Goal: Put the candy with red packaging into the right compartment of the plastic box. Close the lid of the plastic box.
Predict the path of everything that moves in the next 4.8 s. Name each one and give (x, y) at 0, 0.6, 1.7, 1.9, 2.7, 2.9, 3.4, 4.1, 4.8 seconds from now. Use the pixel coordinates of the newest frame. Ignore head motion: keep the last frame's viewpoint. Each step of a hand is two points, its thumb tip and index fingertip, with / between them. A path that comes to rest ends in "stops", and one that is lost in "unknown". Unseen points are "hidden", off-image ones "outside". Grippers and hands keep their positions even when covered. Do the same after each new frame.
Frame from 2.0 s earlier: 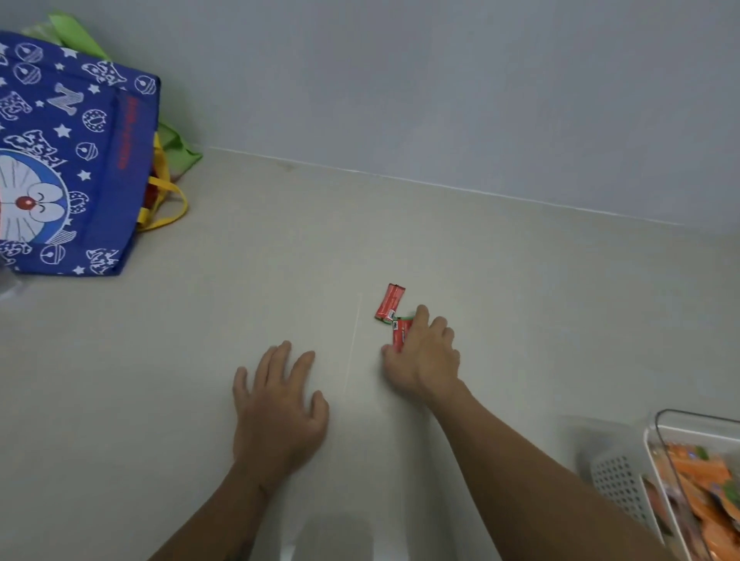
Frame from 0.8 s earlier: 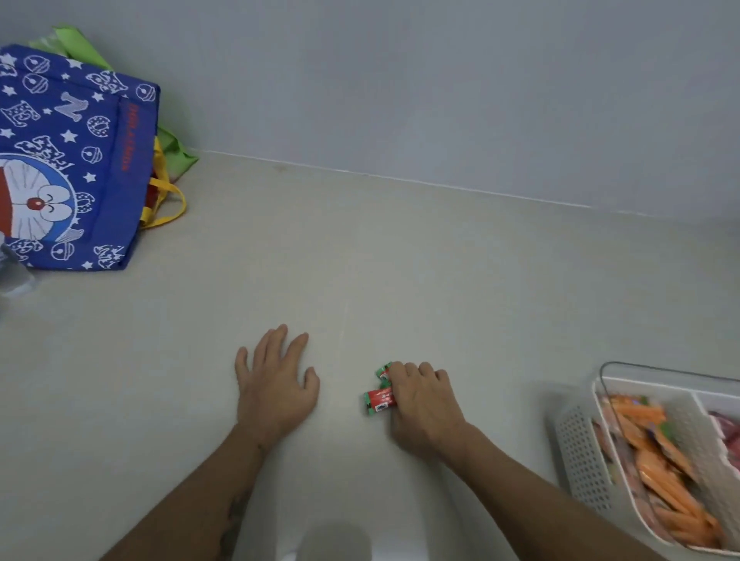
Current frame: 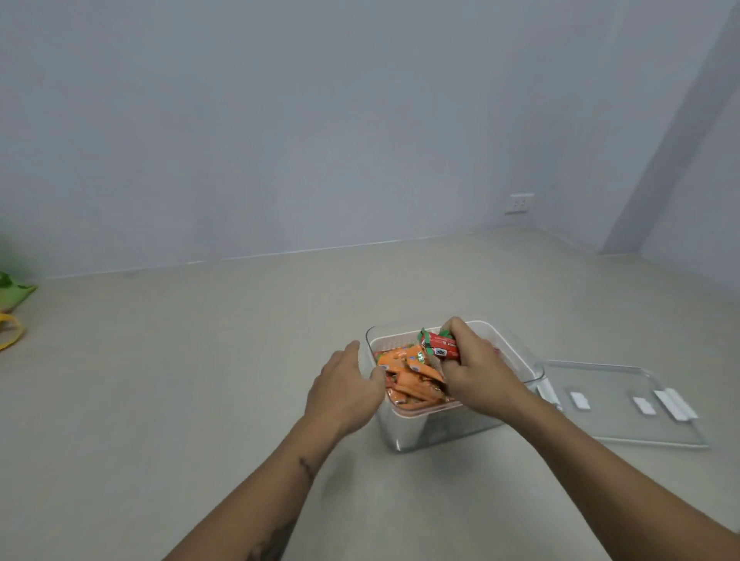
red wrapped candies: (441, 345) (478, 351) hidden hidden hidden hidden hidden hidden hidden
clear plastic box with two compartments: (449, 387) (434, 381) (463, 373) stops
clear lid with white latches: (616, 404) (616, 404) (616, 404) (591, 411) (586, 403) (593, 376) (521, 322) (441, 354) (439, 360)
left hand: (378, 364)/(360, 342) (390, 381)/(370, 339) (515, 332)/(530, 318) (625, 351)/(634, 335) (571, 373)/(558, 367) (586, 342)/(573, 330) (508, 310)/(495, 295) (399, 356)/(383, 340) (397, 347)/(370, 328)
right hand: (448, 360)/(443, 351) (491, 364)/(480, 338) (646, 377)/(632, 343) (674, 396)/(674, 367) (684, 392)/(678, 376) (688, 380)/(678, 363) (616, 310)/(606, 290) (518, 333)/(511, 308) (507, 333)/(505, 309)

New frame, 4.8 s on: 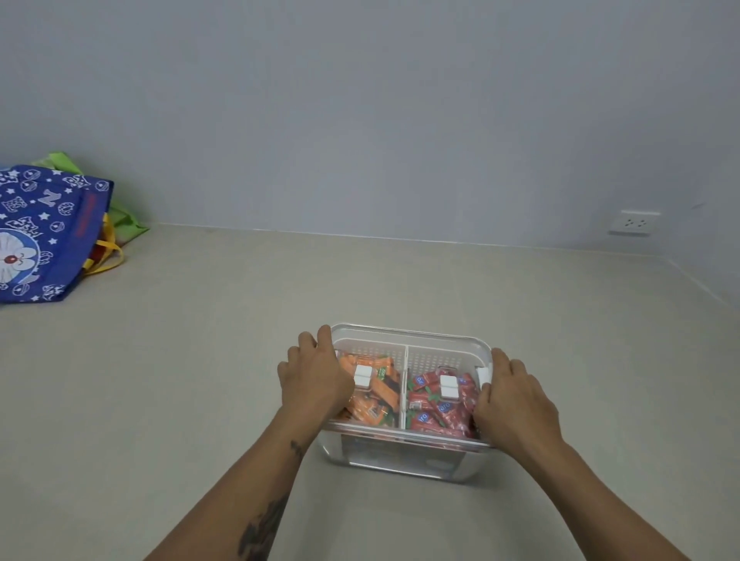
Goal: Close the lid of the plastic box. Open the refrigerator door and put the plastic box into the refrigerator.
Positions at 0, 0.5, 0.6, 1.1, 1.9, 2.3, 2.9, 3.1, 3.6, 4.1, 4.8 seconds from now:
clear plastic box with two compartments: (405, 409) (405, 409) (405, 409) (406, 407) (401, 463) (395, 463) (438, 440) stops
clear lid with white latches: (405, 382) (403, 387) (404, 389) (399, 386) (422, 430) (415, 421) (456, 408) stops
left hand: (344, 353)/(326, 326) (347, 345)/(328, 314) (346, 346)/(326, 313) (345, 351)/(322, 323) (321, 410)/(309, 361) (326, 448)/(340, 403) unknown
right hand: (482, 377)/(495, 348) (473, 366)/(498, 335) (472, 367)/(501, 337) (464, 369)/(489, 336) (453, 454)/(499, 421) outside unknown

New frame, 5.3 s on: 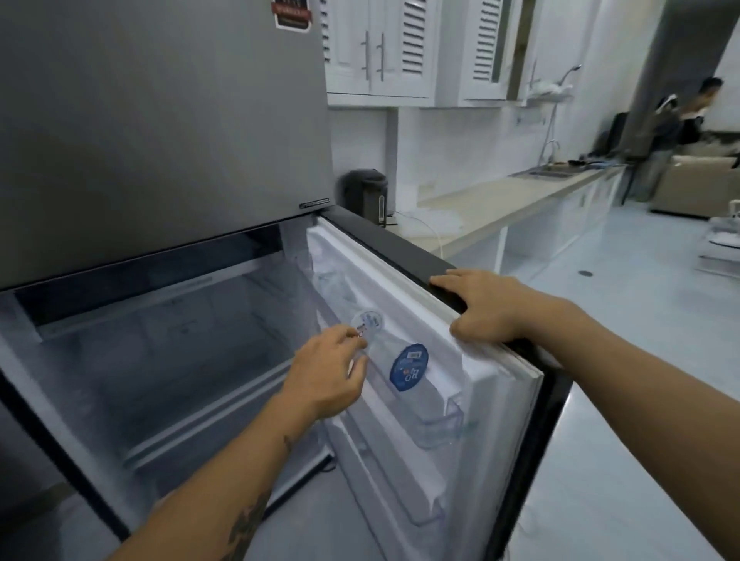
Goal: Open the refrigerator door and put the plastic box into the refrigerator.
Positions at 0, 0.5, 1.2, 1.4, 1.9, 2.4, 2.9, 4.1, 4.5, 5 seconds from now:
clear plastic box with two compartments: hidden hidden hidden hidden hidden hidden outside (208, 390) (192, 395) (191, 392)
clear lid with white latches: hidden hidden hidden hidden hidden hidden hidden (203, 372) (184, 379) (179, 370)
gray lower refrigerator door: (428, 399) (479, 363) (360, 334) stops
left hand: (364, 356)/(365, 343) (447, 333)/(449, 309) outside/(30, 446) outside unknown
right hand: (451, 324)/(430, 274) (494, 286)/(494, 246) (132, 421)/(113, 383) outside unknown

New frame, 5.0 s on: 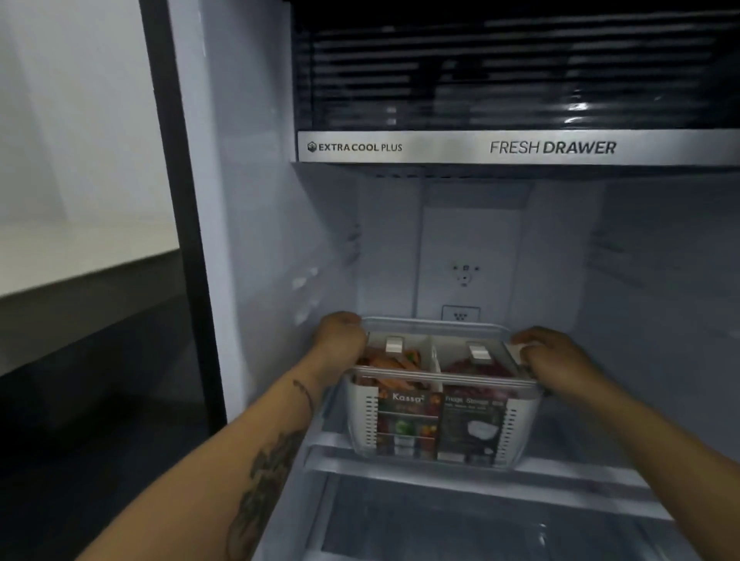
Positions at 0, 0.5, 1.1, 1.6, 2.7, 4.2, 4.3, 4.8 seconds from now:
clear plastic box with two compartments: (438, 399) (431, 385) (423, 348) (417, 339) stops
clear lid with white latches: (437, 350) (434, 340) (424, 310) (418, 310) stops
left hand: (362, 334)/(366, 322) (399, 379)/(402, 345) (396, 341)/(396, 318) (385, 345)/(403, 308) unknown
right hand: (525, 354)/(507, 344) (457, 395)/(452, 347) (442, 349)/(442, 313) (452, 337)/(448, 293) unknown

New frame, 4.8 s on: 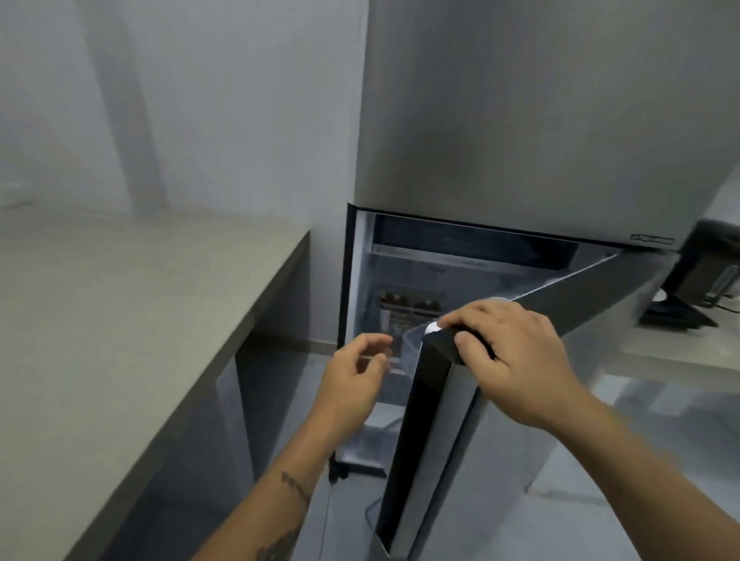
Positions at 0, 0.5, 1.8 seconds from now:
gray lower refrigerator door: (509, 405) (463, 354) (435, 290)
left hand: (382, 357)/(394, 343) (372, 349)/(347, 301) (289, 288)/(279, 274)
right hand: (463, 328)/(435, 325) (366, 285)/(361, 247) (342, 283)/(324, 252)

